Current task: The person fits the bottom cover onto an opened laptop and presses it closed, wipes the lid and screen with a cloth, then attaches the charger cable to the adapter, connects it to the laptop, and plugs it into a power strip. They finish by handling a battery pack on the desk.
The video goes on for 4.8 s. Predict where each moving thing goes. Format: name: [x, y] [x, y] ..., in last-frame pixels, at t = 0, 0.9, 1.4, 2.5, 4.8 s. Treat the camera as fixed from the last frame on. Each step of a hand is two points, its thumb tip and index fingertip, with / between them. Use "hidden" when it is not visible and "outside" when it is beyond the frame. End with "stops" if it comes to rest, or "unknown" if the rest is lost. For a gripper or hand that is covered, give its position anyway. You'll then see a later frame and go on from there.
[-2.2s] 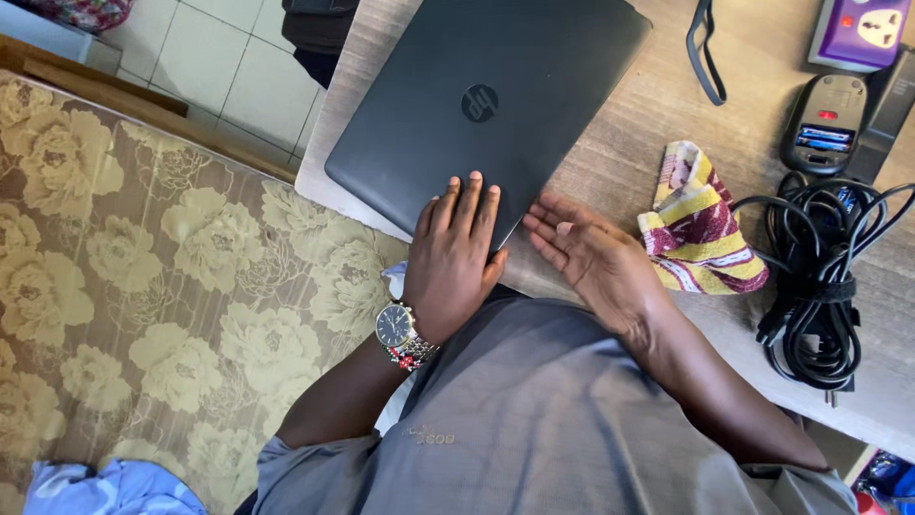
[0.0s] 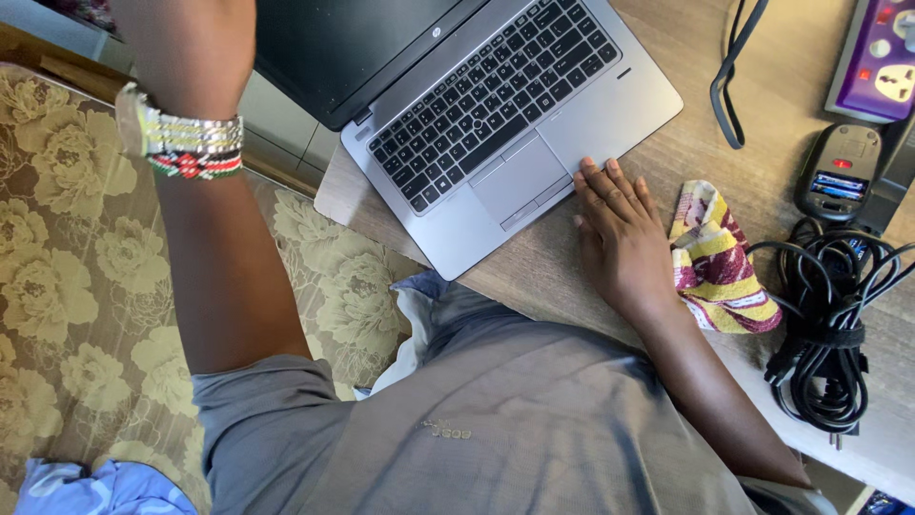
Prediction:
HP laptop: [465, 100] [452, 112] [479, 120] [479, 120] [408, 119]
yellow and maroon striped cloth: [718, 265] [682, 266] [797, 176] [579, 223] hidden
left hand: outside/[212, 4] [270, 122]/[238, 84] [511, 170]/[527, 154] [521, 216]/[504, 216] [264, 152]/[244, 122]
right hand: [581, 222]/[579, 177] [690, 284]/[715, 231] [886, 229]/outside [781, 232]/[773, 227] unknown

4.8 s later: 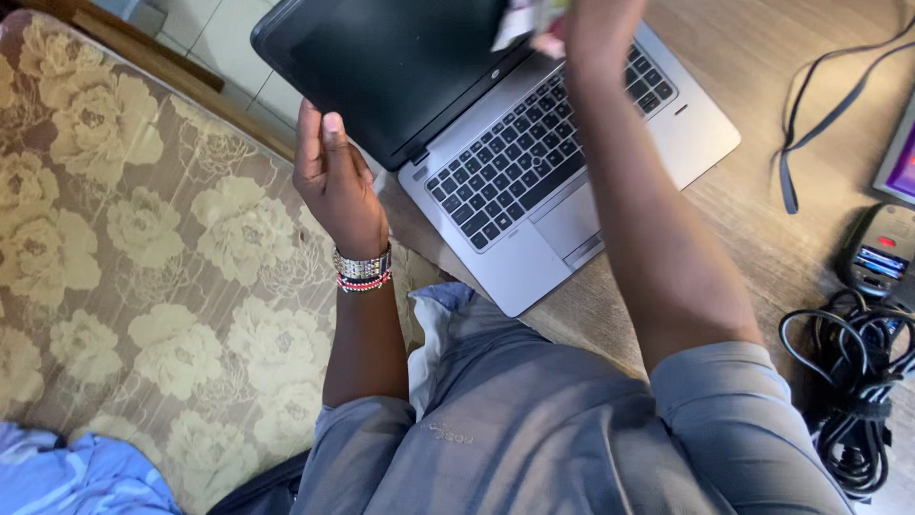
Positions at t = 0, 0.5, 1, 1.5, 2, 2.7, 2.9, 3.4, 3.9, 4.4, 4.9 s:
HP laptop: [500, 114] [515, 96] [492, 130] [472, 127] [463, 119] [464, 140] [464, 129] [486, 115] [473, 107] [546, 114] [599, 131]
yellow and maroon striped cloth: hidden [458, 140] [444, 37] [444, 43] [500, 26] [519, 68] outside [386, 144] [493, 118] [680, 74] [632, 96]
left hand: [333, 120]/[316, 87] [324, 121]/[307, 88] [333, 118]/[309, 83] [323, 123]/[305, 87] [322, 134]/[309, 103] [325, 150]/[313, 116] [330, 153]/[323, 121] [333, 151]/[329, 125] [329, 153]/[321, 124] [346, 99]/[347, 63] [393, 73]/[398, 36]

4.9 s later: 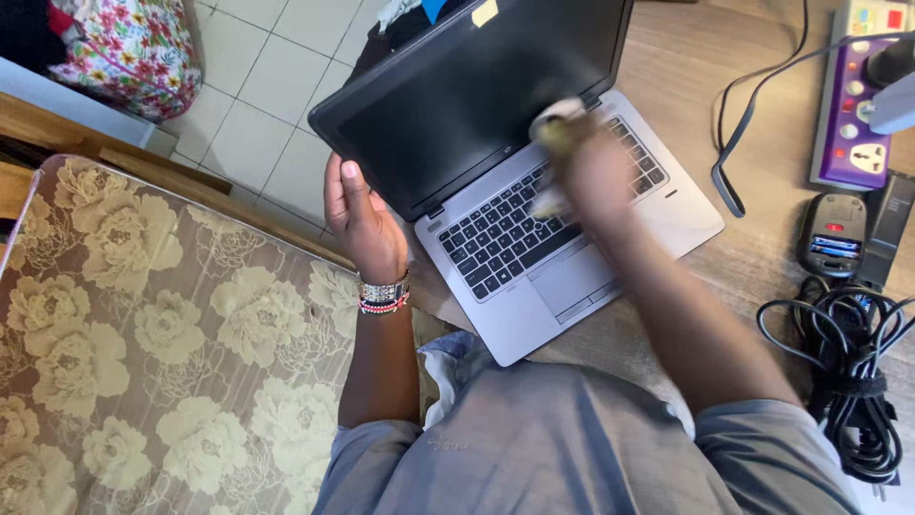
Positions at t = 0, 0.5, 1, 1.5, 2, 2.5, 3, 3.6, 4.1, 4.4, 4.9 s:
HP laptop: [515, 175] [500, 174] [495, 173] [494, 178] [501, 178] [505, 169] [511, 169] [513, 161] [520, 147] [505, 149] [491, 163]
yellow and maroon striped cloth: [558, 140] [568, 88] [412, 204] [484, 64] [454, 24] [410, 225] [428, 206] [541, 108] [477, 207] [598, 87] [469, 285]
left hand: [346, 164]/[346, 136] [336, 162]/[336, 135] [319, 155]/[318, 129] [330, 158]/[329, 131] [336, 165]/[336, 140] [324, 175]/[333, 147] [336, 157]/[334, 137] [359, 164]/[348, 137] [366, 174]/[357, 157] [429, 210]/[428, 186] [407, 211]/[412, 196]
right hand: [559, 149]/[568, 129] [597, 93]/[591, 73] [431, 216]/[414, 216] [525, 70]/[506, 52] [485, 39]/[445, 20] [431, 232]/[403, 217] [425, 249]/[400, 246] [556, 133]/[542, 105] [506, 196]/[484, 181] [597, 109]/[589, 79] [468, 315]/[445, 306]

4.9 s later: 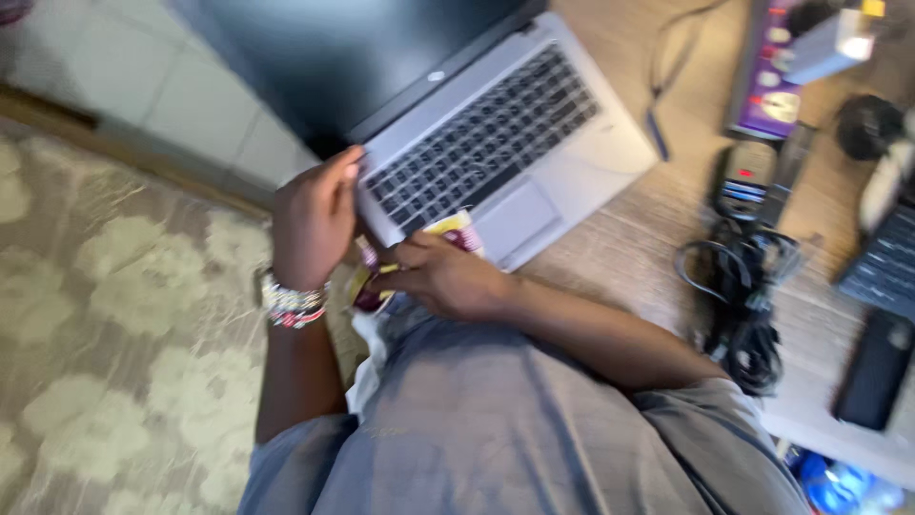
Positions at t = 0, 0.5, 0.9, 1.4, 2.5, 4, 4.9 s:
HP laptop: [450, 114] [464, 106] [469, 104] [470, 97] [494, 106] [400, 83] [393, 90]
yellow and maroon striped cloth: [422, 250] [561, 155] [560, 41] [575, 15] [407, 247] [549, 204] [826, 314]
left hand: [351, 167]/[357, 148] [392, 157]/[390, 130] [405, 162]/[408, 133] [410, 159]/[412, 131] [287, 148]/[282, 117] [440, 172]/[382, 110] [705, 317]/[730, 265]
right hand: [420, 283]/[394, 274] [568, 185]/[568, 145] [551, 66]/[550, 40] [568, 29]/outside [365, 288]/[340, 282] [570, 180]/[565, 164] outside

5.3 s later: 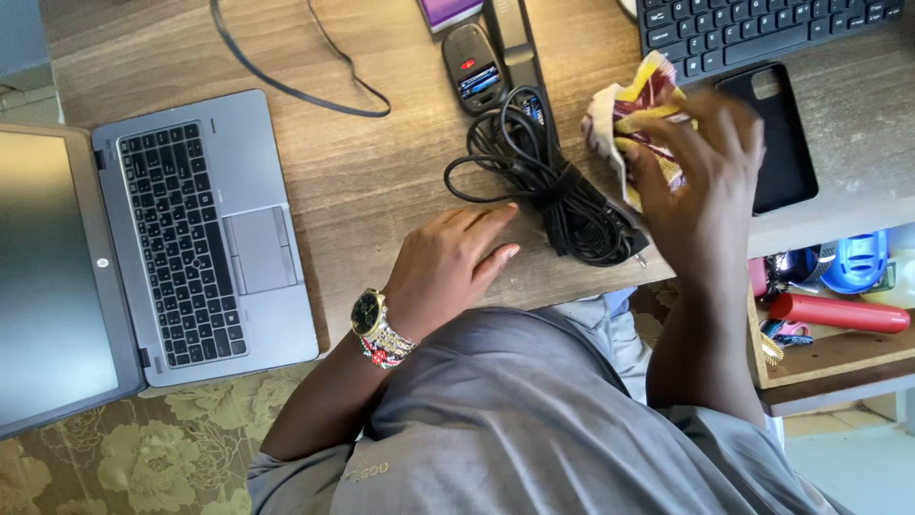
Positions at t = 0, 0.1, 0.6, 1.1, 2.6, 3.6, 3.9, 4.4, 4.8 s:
yellow and maroon striped cloth: [636, 126] [653, 127] [619, 168] stops
black power adapter with cable and strap: [550, 179] [550, 179] [488, 200] [395, 239] [402, 253] [383, 319] [377, 335] [331, 270] [334, 263]
black mains power cord: [579, 212] [579, 212] [503, 222] [415, 277] [422, 296] [442, 312] [444, 347] [405, 263] [406, 251]
left hand: [514, 252]/[510, 207] [520, 252]/[514, 211] [471, 252]/[481, 229] [335, 257]/[392, 232] [352, 310]/[358, 269] [377, 372]/[357, 288] [355, 388]/[380, 300] [336, 321]/[338, 265] [351, 303]/[351, 267]
right hand: [630, 160]/[632, 132] [592, 187]/[601, 150] [510, 257]/[511, 185] [449, 268]/[440, 237] [417, 289]/[413, 256] [400, 124]/[399, 123] [420, 160]/[420, 169] [472, 250]/[454, 226] [498, 201]/[483, 199]

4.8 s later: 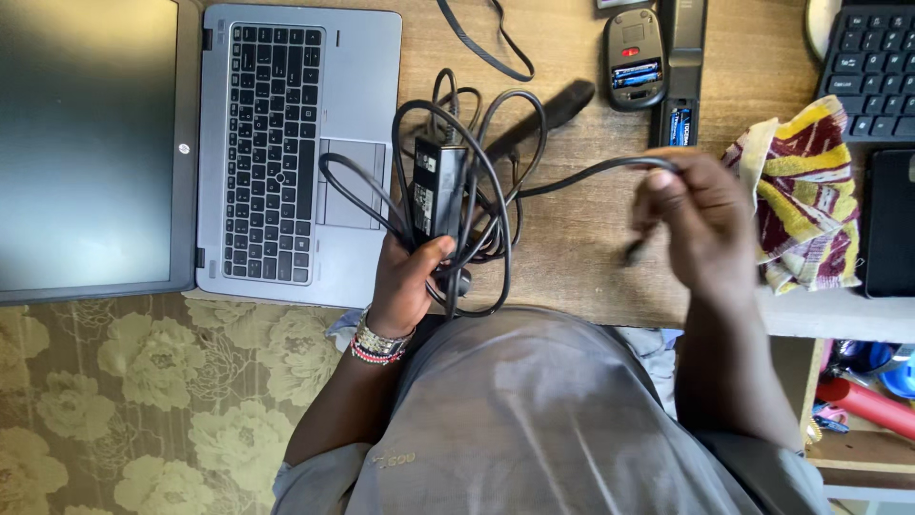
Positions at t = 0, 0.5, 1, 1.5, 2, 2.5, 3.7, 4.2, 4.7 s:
black power adapter with cable and strap: [435, 193] [418, 194] [433, 196] [433, 188] [437, 182] [437, 182] [437, 182] [452, 189] [500, 231]
black mains power cord: [508, 200] [546, 273] [569, 263] [561, 247] [575, 231] [581, 207] [585, 185] [591, 187] [601, 193]
left hand: [447, 242]/[452, 203] [443, 232]/[427, 194] [458, 234]/[408, 179] [451, 241]/[376, 174] [399, 247]/[397, 223] [496, 270]/[475, 218] [408, 223]/[409, 209] [406, 204]/[467, 172] [497, 272]/[511, 200]
right hand: [657, 177]/[638, 170] outside outside [885, 141]/[855, 123] [847, 133]/[828, 171] [761, 129]/[737, 102] [586, 223]/[576, 206] [581, 223]/[572, 204] [599, 247]/[590, 198]

